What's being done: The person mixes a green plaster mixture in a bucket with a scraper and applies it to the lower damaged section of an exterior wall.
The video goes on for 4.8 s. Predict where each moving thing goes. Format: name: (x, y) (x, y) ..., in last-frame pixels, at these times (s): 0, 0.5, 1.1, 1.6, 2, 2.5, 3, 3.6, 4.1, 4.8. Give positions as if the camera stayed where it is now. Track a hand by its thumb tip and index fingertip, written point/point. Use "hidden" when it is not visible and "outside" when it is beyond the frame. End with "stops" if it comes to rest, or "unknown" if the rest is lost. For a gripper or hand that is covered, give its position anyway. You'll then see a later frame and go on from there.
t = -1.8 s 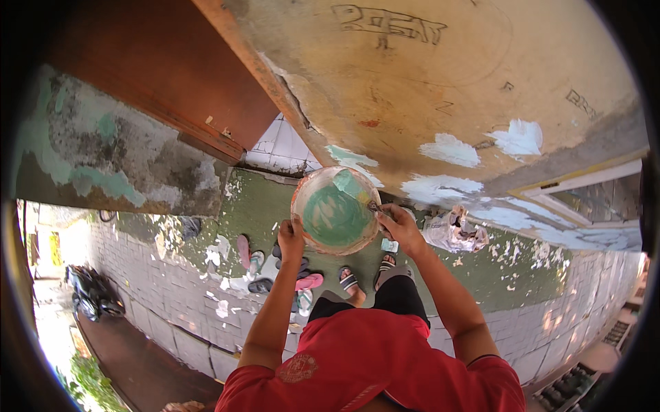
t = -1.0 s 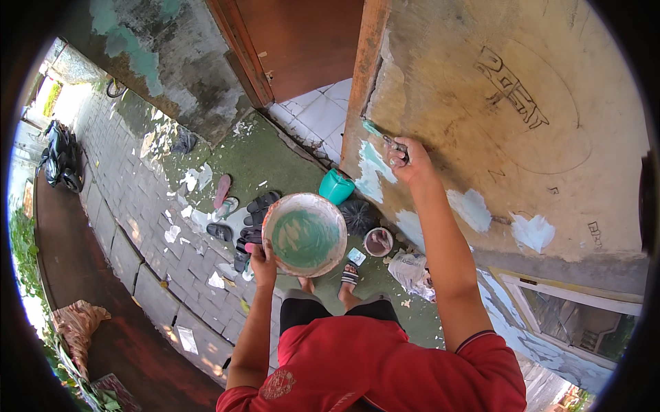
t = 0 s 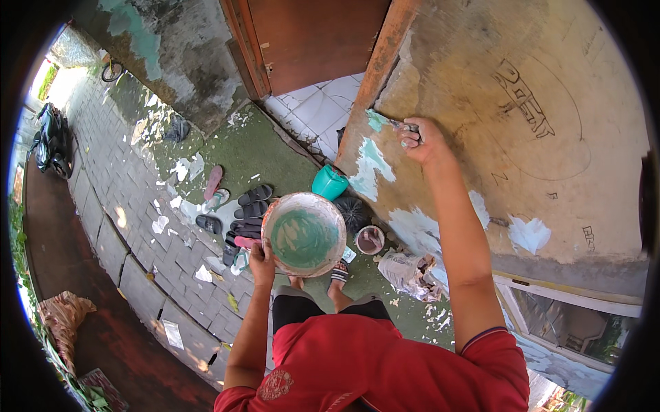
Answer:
white bucket of green plaster: (304, 235) (304, 234) (305, 236) (303, 242) (303, 239) (303, 241) (299, 243) (295, 241) stops
metal scraper with dark handle: (393, 123) (395, 124) (405, 128) (394, 129) (394, 133) (390, 144) (388, 135) (389, 137) (385, 133) (392, 130)
right hand: (405, 119)/(398, 125) (409, 122)/(405, 127) (420, 129)/(413, 132) (407, 130)/(403, 134) (407, 135)/(405, 139) (402, 144)/(402, 149) (399, 132)/(401, 138) (400, 137)/(404, 140) (396, 131)/(397, 135) (406, 129)/(406, 133)

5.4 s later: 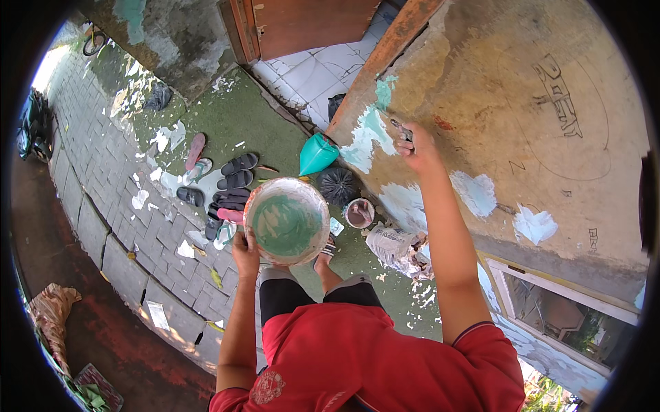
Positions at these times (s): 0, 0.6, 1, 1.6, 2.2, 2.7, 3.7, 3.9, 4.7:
metal scraper with dark handle: (395, 124) (397, 119) (398, 101) (403, 94) (398, 119) (393, 120) (391, 140) (385, 144) (393, 101)
right hand: (406, 123)/(405, 128) (406, 117)/(407, 122) (412, 103)/(413, 106) (419, 92)/(417, 97) (404, 122)/(399, 126) (398, 128)/(390, 131) (390, 153)/(385, 152) (387, 153)/(386, 157) (400, 102)/(406, 108)

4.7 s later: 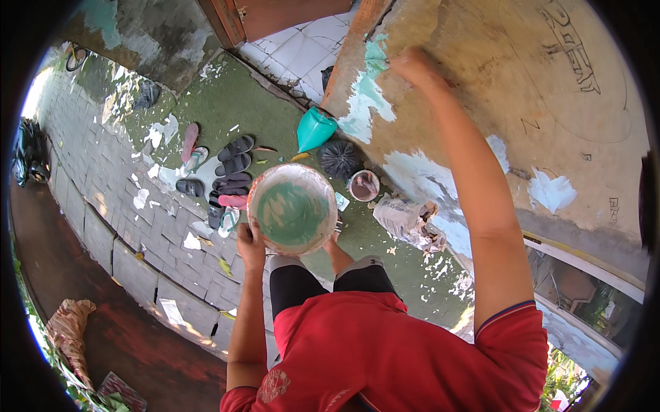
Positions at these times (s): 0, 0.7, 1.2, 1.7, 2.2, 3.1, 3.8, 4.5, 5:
white bucket of green plaster: (292, 209) (282, 211) (284, 210) (284, 212) (289, 208) (287, 207) (282, 203) (253, 178) (246, 171)
metal scraper with dark handle: (386, 62) (386, 57) (393, 51) (389, 81) (393, 82) (384, 90) (385, 94) (391, 94) (388, 77)
left hand: (254, 219)/(255, 234) (247, 224)/(249, 238) (248, 222)/(250, 237) (248, 224)/(249, 238) (251, 219)/(253, 233) (250, 217)/(250, 231) (244, 212)/(243, 227) (211, 185)/(210, 201) (202, 188)/(207, 204)
right hand: (393, 62)/(400, 68) (391, 58)/(401, 60) (402, 52)/(408, 55) (398, 86)/(401, 89) (399, 89)/(402, 92) (390, 97)/(395, 97) (387, 102)/(391, 103) (398, 102)/(402, 104) (396, 86)/(396, 88)

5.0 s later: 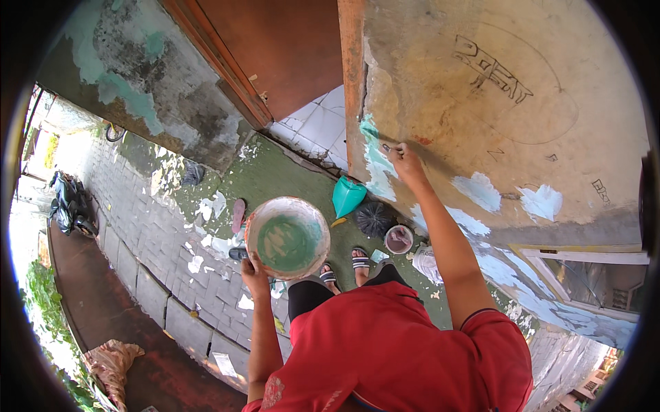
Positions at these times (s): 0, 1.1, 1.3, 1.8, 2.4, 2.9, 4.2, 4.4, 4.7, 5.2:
left hand: (253, 253)/(258, 265) (257, 256)/(263, 265) (258, 256)/(263, 266) (258, 257)/(264, 267) (257, 257)/(263, 267) (257, 256)/(263, 266) (257, 255)/(264, 264) (258, 255)/(264, 263) (260, 252)/(265, 261) (265, 247)/(269, 257)
right hand: (391, 152)/(394, 152) (400, 154)/(403, 153) (398, 154)/(402, 153) (401, 153)/(401, 156) (397, 145)/(401, 146) (398, 145)/(401, 144) (394, 140)/(398, 139) (394, 152)/(399, 150) (398, 150)/(401, 148) (391, 166)/(396, 160)

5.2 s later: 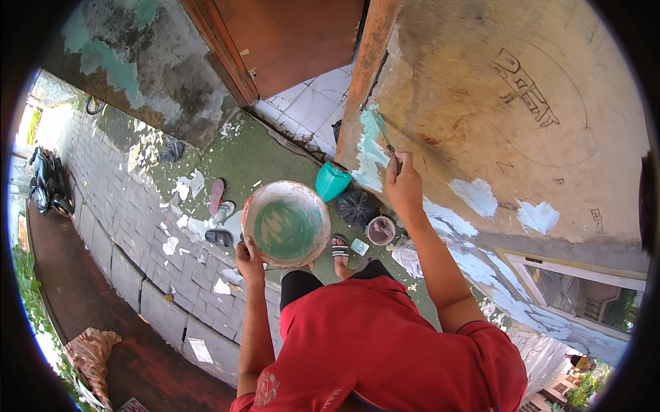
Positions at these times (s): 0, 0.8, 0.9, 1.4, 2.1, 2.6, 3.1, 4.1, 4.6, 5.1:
metal scraper with dark handle: (390, 148) (377, 151) (375, 151) (353, 160) (349, 142) (364, 161) (372, 148) (370, 138) (350, 141) (345, 125)
left hand: (250, 238)/(253, 248) (248, 238)/(252, 250) (247, 239)/(251, 250) (245, 236)/(247, 251) (242, 237)/(246, 249) (244, 231)/(247, 245) (245, 233)/(247, 246) (242, 235)/(247, 249) (247, 226)/(248, 239) (250, 219)/(250, 233)
right hand: (393, 162)/(398, 156) (379, 159)/(384, 156) (377, 163)/(382, 158) (340, 170)/(344, 170) (338, 145)/(342, 149) (358, 166)/(358, 170) (374, 145)/(373, 148) (366, 137)/(365, 142) (334, 141)/(337, 146) (334, 124)/(337, 131)

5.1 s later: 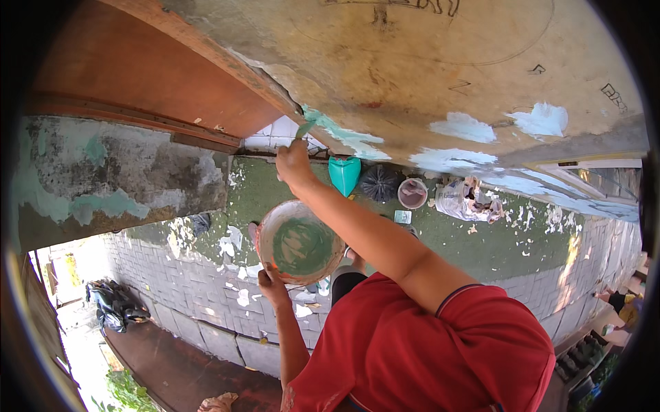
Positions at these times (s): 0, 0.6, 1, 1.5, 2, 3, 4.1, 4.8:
white bucket of green plaster: (301, 242) (302, 240) (301, 242) (306, 241) (311, 238) (313, 245) (311, 255) (312, 251)
metal scraper with dark handle: (300, 135) (316, 140) (309, 136) (310, 129) (312, 118) (320, 138) (359, 144) (349, 135)
left hand: (269, 259)/(277, 269) (268, 262)/(276, 272) (267, 264)/(275, 274) (273, 263)/(280, 271) (275, 267)/(283, 277) (279, 270)/(287, 281) (282, 284)/(290, 290) (282, 279)/(289, 285)
right hand: (288, 142)/(298, 143) (296, 147)/(300, 152) (292, 143)/(296, 149) (289, 136)/(293, 143) (276, 129)/(293, 128) (295, 143)/(296, 149) (359, 151)/(362, 143) (353, 141)/(359, 135)

